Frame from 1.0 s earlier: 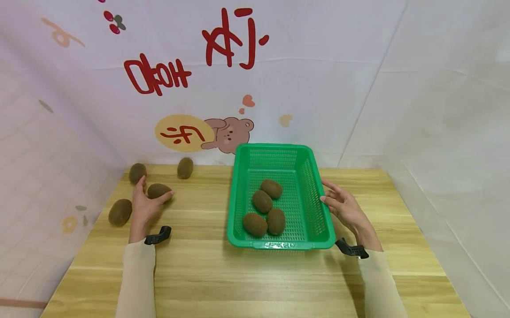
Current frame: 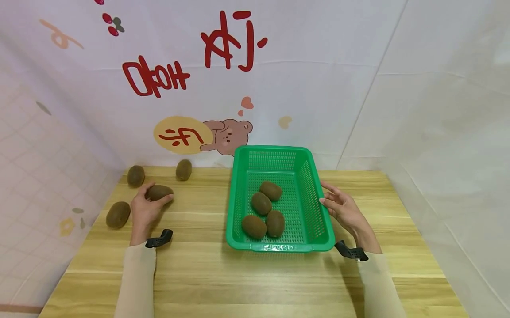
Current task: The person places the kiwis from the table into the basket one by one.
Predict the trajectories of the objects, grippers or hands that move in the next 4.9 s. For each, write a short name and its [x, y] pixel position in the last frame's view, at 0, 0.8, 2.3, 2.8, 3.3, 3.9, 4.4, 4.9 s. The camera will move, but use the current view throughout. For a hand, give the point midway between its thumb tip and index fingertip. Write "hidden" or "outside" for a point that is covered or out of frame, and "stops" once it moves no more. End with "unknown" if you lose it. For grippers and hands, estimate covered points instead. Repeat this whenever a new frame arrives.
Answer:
brown kiwi: [160, 193] [173, 186] [199, 180] [209, 182] [218, 182] [231, 176] [242, 173] [252, 204]
left hand: [161, 189] [174, 181] [201, 178] [211, 179] [221, 179] [234, 173] [246, 171] [246, 170]

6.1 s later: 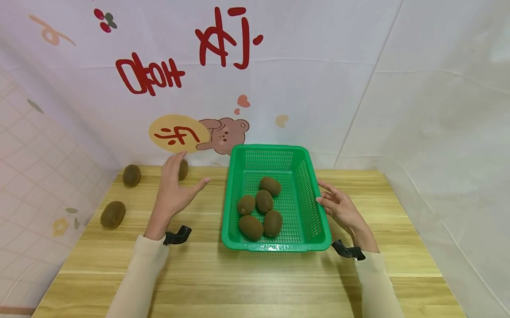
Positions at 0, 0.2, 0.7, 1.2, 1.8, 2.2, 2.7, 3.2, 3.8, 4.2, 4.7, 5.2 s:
brown kiwi: [113, 215] [113, 215] [113, 215] [113, 215] [113, 215] [113, 215] [114, 212] [116, 212] [129, 208] [140, 200] [152, 193] [161, 186]
left hand: [197, 166] [189, 168] [167, 176] [146, 183] [121, 196] [112, 202] [113, 207] [116, 207] [129, 203] [140, 195] [152, 188] [163, 181]

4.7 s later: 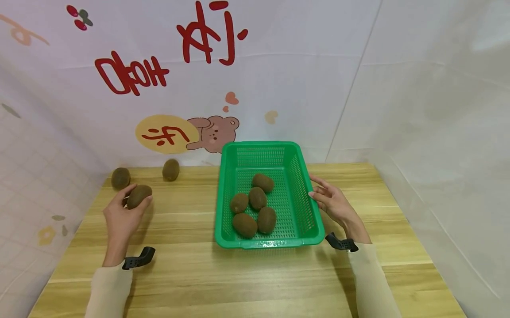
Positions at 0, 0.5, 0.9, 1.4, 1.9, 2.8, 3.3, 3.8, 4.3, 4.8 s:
brown kiwi: [139, 196] [148, 189] [158, 185] [170, 183] [183, 178] [207, 168] [222, 167] [237, 174] stops
left hand: [142, 190] [152, 183] [161, 180] [174, 178] [187, 174] [214, 163] [231, 164] [236, 164] [227, 161] [209, 157]

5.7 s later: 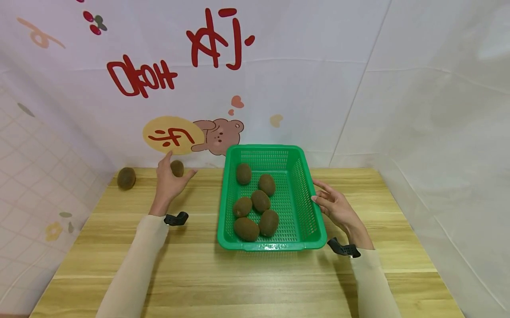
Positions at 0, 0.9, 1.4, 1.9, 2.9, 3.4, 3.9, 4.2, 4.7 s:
brown kiwi: [176, 169] [175, 169] [174, 169] [175, 170] [185, 166] [194, 165] [208, 163] [218, 164] [230, 164]
left hand: [182, 160] [174, 167] [173, 168] [173, 168] [184, 165] [193, 163] [207, 163] [218, 163] [229, 163]

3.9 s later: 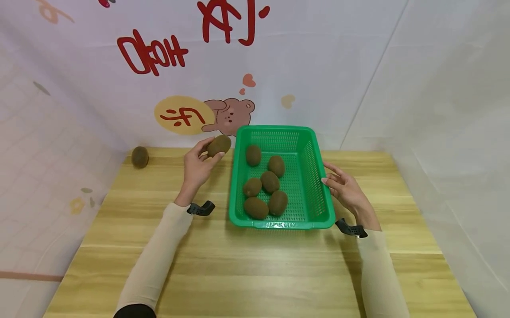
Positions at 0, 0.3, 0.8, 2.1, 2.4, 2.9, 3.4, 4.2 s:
brown kiwi: [219, 146] [229, 146] [241, 147] [259, 174] stops
left hand: [218, 145] [229, 146] [240, 146] [221, 146] [205, 147] [184, 144] [163, 144] [138, 153]

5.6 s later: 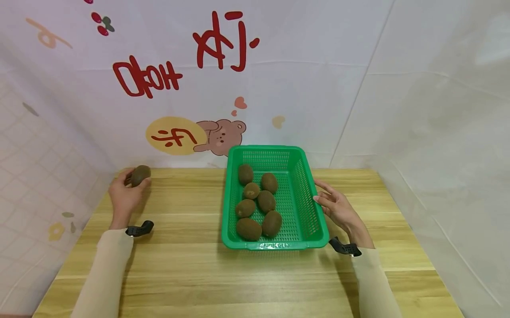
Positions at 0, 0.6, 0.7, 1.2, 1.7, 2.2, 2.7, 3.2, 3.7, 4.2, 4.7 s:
brown kiwi: [140, 175] [154, 173] [155, 172] [165, 170] [179, 167] [193, 164] [207, 163] [223, 165] [244, 167] [263, 173] [285, 209]
left hand: [139, 173] [153, 171] [154, 171] [166, 168] [180, 166] [194, 163] [209, 162] [227, 163] [248, 166] [267, 172] [267, 172]

